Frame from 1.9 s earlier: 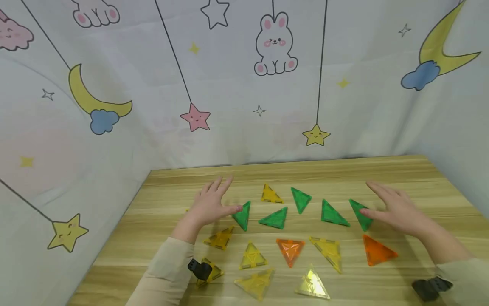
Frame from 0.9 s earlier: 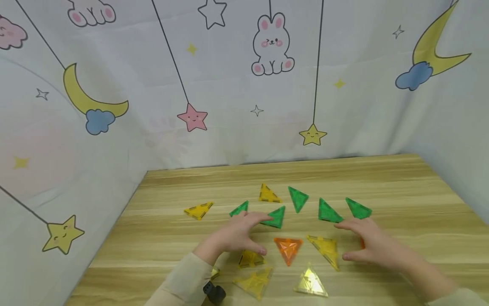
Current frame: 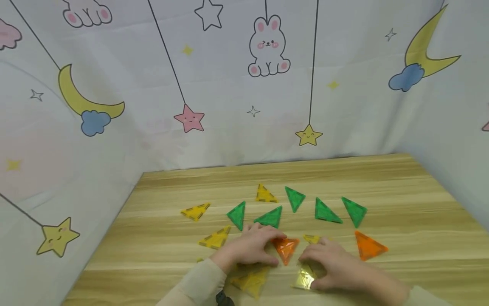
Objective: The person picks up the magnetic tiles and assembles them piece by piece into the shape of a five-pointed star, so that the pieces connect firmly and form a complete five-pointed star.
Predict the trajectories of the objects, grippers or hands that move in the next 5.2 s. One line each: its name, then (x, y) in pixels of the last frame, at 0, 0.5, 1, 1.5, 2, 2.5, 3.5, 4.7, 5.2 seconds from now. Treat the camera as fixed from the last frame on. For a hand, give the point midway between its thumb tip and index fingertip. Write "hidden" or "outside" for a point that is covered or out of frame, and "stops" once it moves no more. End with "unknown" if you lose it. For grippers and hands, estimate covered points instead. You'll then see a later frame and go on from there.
orange equilateral triangle tile: (286, 248) (287, 256) (287, 258) (287, 258) (288, 258) (290, 258) (291, 258) (290, 264) (290, 264)
yellow equilateral triangle tile: (306, 278) (303, 265) (304, 265) (304, 265) (305, 266) (305, 265) (306, 261) stops
yellow right triangle tile: (313, 240) (313, 240) (324, 246) (311, 232) stops
orange equilateral triangle tile: (368, 247) (368, 247) (368, 247) (368, 247) (369, 242) (359, 257) (334, 271) (322, 270) (322, 268)
left hand: (279, 247) (281, 252) (289, 257) (290, 259) (292, 260) (293, 260) (293, 259) (288, 258) (287, 258)
right hand: (298, 271) (299, 256) (318, 246) (309, 231) (345, 238) (341, 258) (316, 267) (313, 264) (312, 262)

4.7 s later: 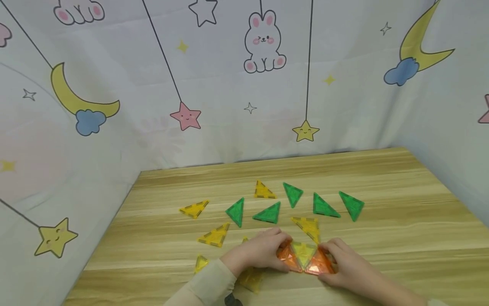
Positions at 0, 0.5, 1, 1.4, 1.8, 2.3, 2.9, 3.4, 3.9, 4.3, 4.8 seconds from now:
yellow equilateral triangle tile: (245, 241) (245, 241) (245, 241) (245, 241) (248, 249) (248, 247) (248, 248) (247, 248) (241, 250) (239, 258) (242, 271)
yellow right triangle tile: (251, 279) (251, 279) (251, 279) (251, 279) (251, 279) (251, 279) (251, 279) (250, 277) (258, 263) (264, 247) (261, 243)
left hand: (287, 253) (285, 253) (274, 244) (250, 244) (246, 247) (245, 244) (245, 245) (243, 245) (237, 248) (236, 256) (239, 266)
right hand: (311, 259) (310, 257) (306, 252) (297, 252) (299, 256) (296, 258) (279, 264) (262, 283) (259, 261) (259, 244) (264, 239)

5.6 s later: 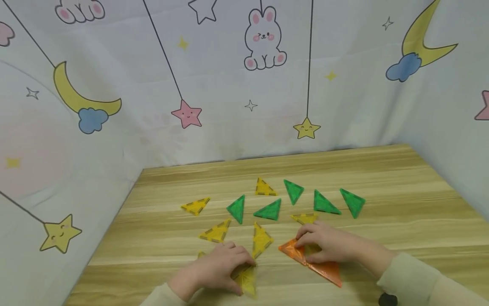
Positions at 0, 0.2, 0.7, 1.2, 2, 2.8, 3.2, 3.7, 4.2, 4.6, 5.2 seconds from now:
orange equilateral triangle tile: (328, 270) (328, 270) (328, 271) (322, 279) stops
yellow equilateral triangle tile: (246, 280) (257, 281) (270, 269) (274, 264) (282, 262) (286, 257) stops
yellow equilateral triangle tile: (202, 255) (202, 255) (202, 255) (202, 255) hidden (205, 265) (224, 271) (250, 278) (255, 281) (269, 285) (278, 282)
left hand: (246, 276) (256, 276) (269, 265) (272, 259) (250, 243) (204, 264) (220, 269) (243, 273) (247, 275) (259, 277) (266, 276)

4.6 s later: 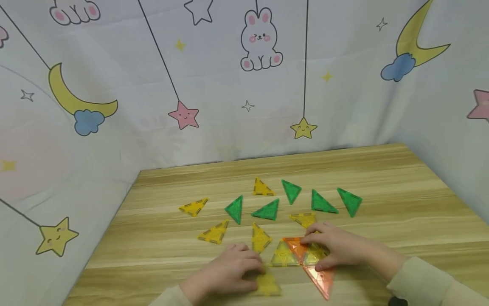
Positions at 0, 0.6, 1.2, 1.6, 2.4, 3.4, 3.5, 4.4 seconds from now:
yellow equilateral triangle tile: (267, 285) (272, 281) (278, 286) (282, 288) (288, 281) (283, 279) (281, 279) (282, 285)
left hand: (258, 276) (265, 276) (267, 275) (272, 279) (275, 275) (271, 261) (270, 261) (232, 239)

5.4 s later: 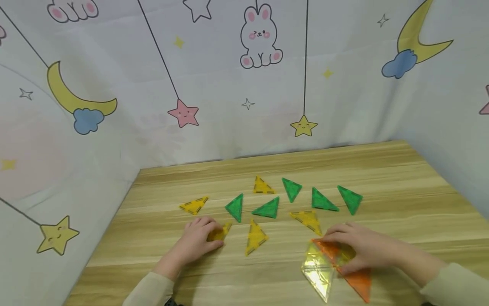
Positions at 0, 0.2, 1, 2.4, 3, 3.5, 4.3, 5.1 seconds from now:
yellow right triangle tile: (309, 220) (309, 220) (309, 220) (309, 220) (309, 220) (309, 220) (301, 220) (295, 228)
yellow equilateral triangle tile: (315, 258) (305, 262) stops
yellow right triangle tile: (255, 236) (255, 236) (254, 236) (230, 251) (207, 253) (201, 257) stops
yellow right triangle tile: (219, 233) (221, 233) (215, 242) (218, 251) (195, 251) (190, 251) (189, 259) (189, 259)
yellow right triangle tile: (194, 206) (194, 206) (194, 206) (194, 206) (194, 206) (194, 206) (201, 210) (213, 224)
left hand: (220, 234) (221, 236) (211, 236) (224, 249) (202, 248) (196, 251) (201, 219) (206, 222)
right hand: (321, 252) (307, 245) (256, 230) (226, 244) (244, 233) (280, 214) (296, 221) (288, 226)

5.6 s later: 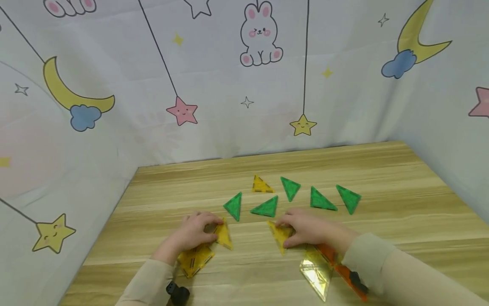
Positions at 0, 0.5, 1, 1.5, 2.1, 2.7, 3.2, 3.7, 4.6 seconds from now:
yellow right triangle tile: (280, 234) (260, 241) (256, 244) stops
yellow right triangle tile: (222, 235) (235, 244) (241, 244) stops
green right triangle tile: (267, 207) (267, 207) (267, 207) (267, 207) (261, 211) (252, 209) (249, 208) (248, 206) (237, 197)
left hand: (218, 228) (231, 237) (235, 238) (224, 206) (231, 206) (231, 207) (234, 207) (236, 206) (243, 191)
right hand: (273, 234) (253, 240) (249, 239) (266, 207) (260, 207) (251, 205) (247, 201) (278, 189) (286, 187)

